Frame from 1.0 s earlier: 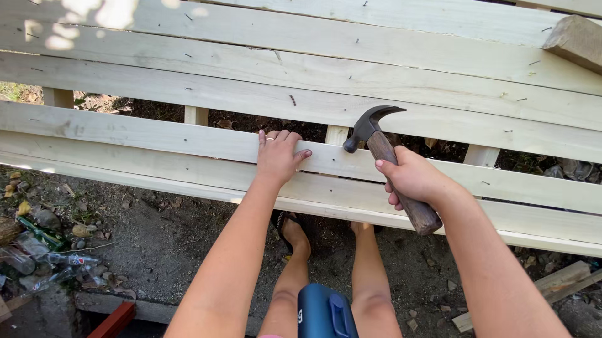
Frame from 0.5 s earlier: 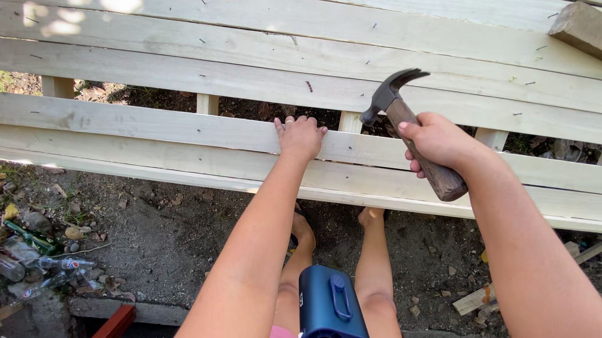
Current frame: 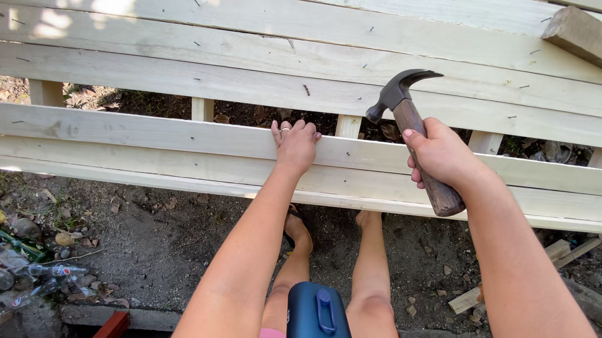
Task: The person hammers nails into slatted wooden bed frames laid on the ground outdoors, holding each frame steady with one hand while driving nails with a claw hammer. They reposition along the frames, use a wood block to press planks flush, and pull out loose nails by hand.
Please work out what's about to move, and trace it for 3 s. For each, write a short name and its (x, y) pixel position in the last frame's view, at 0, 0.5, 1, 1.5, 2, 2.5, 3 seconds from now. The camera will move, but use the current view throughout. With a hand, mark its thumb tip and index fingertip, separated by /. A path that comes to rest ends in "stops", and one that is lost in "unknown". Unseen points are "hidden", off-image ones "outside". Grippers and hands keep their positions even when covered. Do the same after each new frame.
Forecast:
claw hammer with wooden handle: (414, 133) (399, 151) (405, 148) (390, 166) (377, 177) (394, 172) (398, 175)
left hand: (317, 133)/(314, 137) (317, 132)/(316, 134) (313, 137)/(311, 140) (314, 140)/(311, 142) (315, 138)/(309, 139) (329, 126)/(319, 128) (340, 132)/(325, 147)
right hand: (407, 132)/(410, 142) (391, 151)/(397, 159) (394, 151)/(402, 159) (381, 171)/(391, 172) (367, 186)/(379, 178) (377, 187)/(384, 192) (378, 188)/(383, 194)

